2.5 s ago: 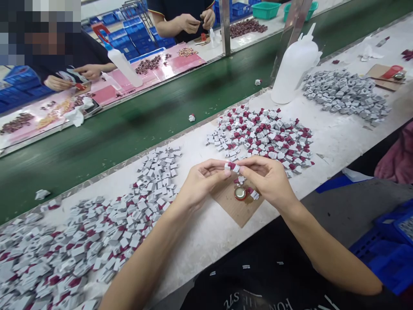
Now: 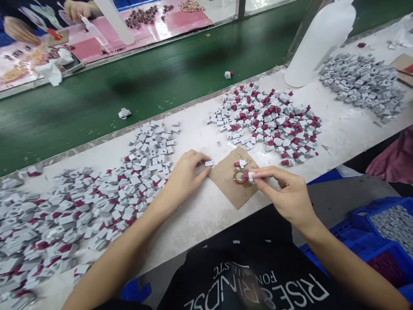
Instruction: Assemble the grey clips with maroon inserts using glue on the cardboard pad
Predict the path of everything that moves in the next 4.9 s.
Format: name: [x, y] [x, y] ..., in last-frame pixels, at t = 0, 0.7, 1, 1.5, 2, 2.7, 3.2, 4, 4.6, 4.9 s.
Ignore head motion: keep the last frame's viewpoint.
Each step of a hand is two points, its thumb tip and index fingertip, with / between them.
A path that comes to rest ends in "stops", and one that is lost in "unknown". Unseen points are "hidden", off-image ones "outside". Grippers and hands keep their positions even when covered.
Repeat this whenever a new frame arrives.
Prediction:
grey piece with maroon insert: [250, 177] [248, 176] [252, 174] [249, 164] [256, 134] [230, 131] [128, 102] [146, 92] [135, 99] [135, 99]
grey clip: [208, 164] [205, 158] [201, 162] [212, 157] [242, 126] [221, 127] [121, 105] [142, 96] [130, 102] [130, 102]
grey piece with maroon insert: [228, 75] [228, 75] [228, 75] [228, 75] [228, 75] [228, 75] [158, 101] [206, 106] [265, 113] [261, 139]
left hand: [207, 167]/[210, 163] [205, 161]/[208, 158] [202, 166]/[204, 162] [219, 159]/[211, 155] [240, 141]/[233, 139] [235, 146]/[228, 141] [141, 111]/[132, 110] [163, 113]/[157, 103] [182, 116]/[180, 119] [243, 136]/[239, 137]
right hand: [253, 177]/[250, 177] [253, 177]/[250, 177] [254, 177]/[250, 176] [252, 165]/[251, 164] [249, 141]/[251, 134] [233, 144]/[227, 139] [157, 104]/[150, 95] unknown

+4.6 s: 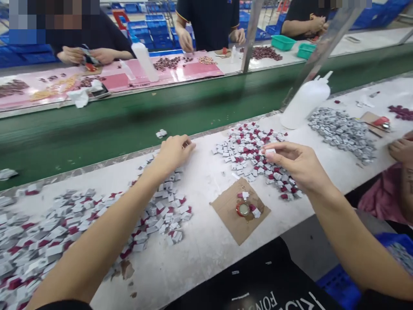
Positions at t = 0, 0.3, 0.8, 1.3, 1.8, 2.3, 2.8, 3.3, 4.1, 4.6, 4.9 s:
grey piece with maroon insert: [269, 152] [274, 178] [273, 197] [263, 207] [259, 215] [265, 213] [268, 195] [268, 193] [252, 173] [190, 126] [188, 123]
grey clip: hidden [273, 180] [269, 201] [260, 211] [250, 209] [257, 209] [263, 197] [269, 197] [255, 174] [186, 126] [184, 124]
grey piece with maroon insert: hidden hidden hidden [276, 133] [276, 133] [276, 133] [276, 133] [276, 133] [276, 133] [276, 133] [228, 109]
left hand: [195, 147]/[193, 150] [254, 175]/[248, 173] [254, 193]/[252, 192] [255, 205]/[256, 201] [239, 196]/[235, 192] [240, 192]/[236, 185] [255, 185]/[247, 188] [258, 188]/[251, 185] [244, 174]/[237, 169] [188, 132]/[185, 131] [185, 131]/[184, 129]
right hand: [263, 153]/[266, 151] [275, 176]/[274, 174] [270, 195]/[269, 192] [262, 207]/[260, 206] [259, 213]/[256, 214] [264, 208]/[264, 206] [266, 190]/[264, 189] [261, 189]/[260, 187] [243, 172]/[242, 169] [255, 146]/[254, 141] [231, 121]/[229, 117]

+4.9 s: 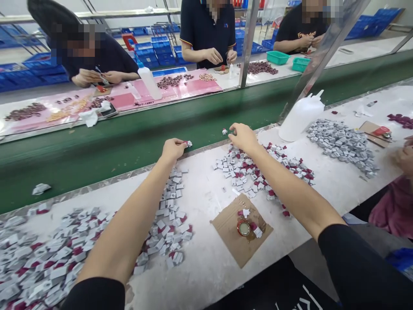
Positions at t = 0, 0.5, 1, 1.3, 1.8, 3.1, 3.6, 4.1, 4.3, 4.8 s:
grey piece with maroon insert: [188, 144] [166, 156] stops
grey clip: [185, 145] [162, 158] stops
grey piece with maroon insert: [225, 132] [201, 143] [212, 188] [242, 223] [265, 227] [269, 232] [267, 219] [252, 209] [226, 168] [188, 140]
grey clip: hidden hidden [201, 171] [229, 196] [245, 213] [247, 220] [259, 216] [248, 209] [224, 170] [185, 141]
grey piece with maroon insert: hidden [273, 117] [273, 117] [273, 117] [273, 117] [273, 117] [273, 117] [273, 117] [273, 117] [224, 127]
left hand: [187, 147]/[185, 145] [177, 167]/[179, 161] [206, 170]/[206, 167] [241, 186]/[240, 182] [240, 200]/[240, 196] [240, 212]/[230, 204] [255, 215]/[247, 205] [249, 211]/[242, 204] [225, 171]/[222, 169] [187, 142]/[186, 141]
right hand: [230, 136]/[228, 132] [213, 144]/[211, 142] [225, 174]/[228, 167] [241, 183]/[241, 186] [258, 212]/[258, 209] [260, 218]/[259, 214] [256, 206]/[253, 200] [245, 204]/[242, 198] [243, 177]/[238, 169] [229, 129]/[225, 123]

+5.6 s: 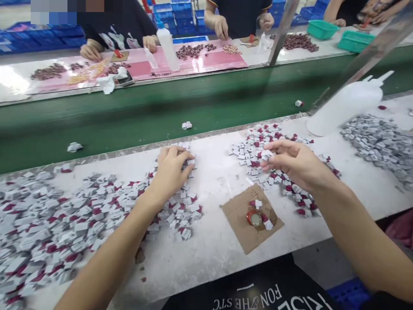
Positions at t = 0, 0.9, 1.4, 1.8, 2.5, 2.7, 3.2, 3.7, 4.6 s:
grey piece with maroon insert: [266, 155] [274, 226] [276, 225] [288, 205] [274, 189] [242, 148] [191, 124] [176, 133] [176, 133]
grey clip: hidden [246, 195] [247, 194] [271, 198] [264, 186] [236, 150] [187, 126] [173, 134] [173, 134]
grey piece with maroon insert: [299, 103] [299, 103] [299, 103] [299, 103] [299, 103] [299, 103] [243, 112] [243, 147] [274, 229]
left hand: [192, 162]/[193, 162] [250, 199]/[248, 193] [251, 199]/[249, 190] [278, 206]/[266, 192] [271, 193]/[259, 186] [239, 152]/[236, 149] [190, 121]/[186, 122] [243, 155]/[244, 148] [192, 182]/[187, 181]
right hand: [263, 156]/[263, 149] [273, 225]/[271, 224] [274, 223]/[273, 222] [282, 199]/[281, 196] [266, 189]/[266, 186] [260, 153]/[257, 147] [239, 116]/[237, 112] [242, 149]/[244, 146] [278, 229]/[271, 226]

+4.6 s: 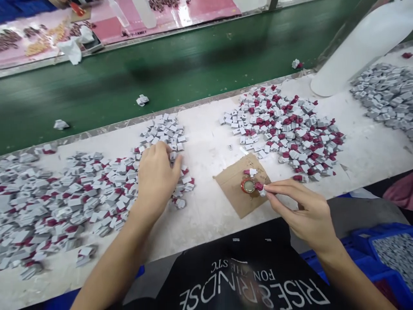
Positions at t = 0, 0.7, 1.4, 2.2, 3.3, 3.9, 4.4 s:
grey piece with maroon insert: [261, 189] [279, 172] [283, 151] [177, 79] [162, 92] stops
grey clip: hidden [246, 158] [285, 143] [171, 79] outside stops
grey piece with maroon insert: [297, 64] [297, 64] [297, 64] [246, 65] [291, 153] [265, 187] [264, 188]
grey clip: hidden hidden hidden hidden [250, 163] [241, 169] [244, 170]
left hand: [179, 155]/[174, 154] [244, 165]/[239, 155] [266, 166]/[258, 158] [181, 90]/[178, 88] [248, 164]/[245, 165] [242, 174]/[236, 164] [244, 174]/[238, 168]
right hand: [269, 194]/[262, 190] [275, 173]/[273, 171] [264, 159]/[261, 157] [242, 78]/[240, 72] [290, 157]/[286, 153] [265, 190]/[263, 188] [264, 190]/[262, 190]

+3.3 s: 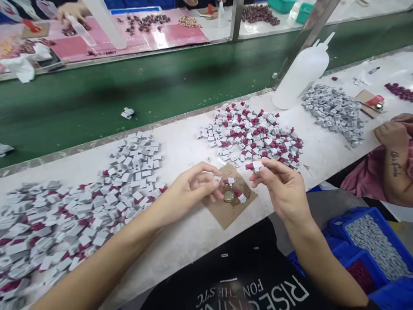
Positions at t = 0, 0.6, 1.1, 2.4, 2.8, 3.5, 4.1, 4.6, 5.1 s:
grey piece with maroon insert: [254, 165] [239, 198] [237, 199] [234, 183] [227, 184] [144, 101] [108, 111] stops
grey clip: [217, 179] [213, 185] [216, 185] [227, 180] [221, 182] [136, 100] [104, 114] stops
grey piece with maroon insert: hidden [259, 97] [259, 97] [259, 97] [259, 97] [259, 97] [195, 86] [199, 128] [253, 174]
left hand: [223, 178]/[222, 178] [220, 187]/[215, 177] [222, 186]/[216, 180] [239, 184]/[237, 178] [235, 185]/[232, 180] [154, 110]/[150, 107] [137, 125]/[132, 118] [157, 162]/[161, 159] [218, 169]/[217, 166]
right hand: [258, 167]/[256, 163] [243, 199]/[241, 197] [242, 198]/[241, 199] [235, 180]/[237, 178] [236, 180]/[234, 178] [232, 127]/[229, 126] [202, 101]/[199, 99] [220, 141]/[222, 135] [252, 166]/[249, 163]

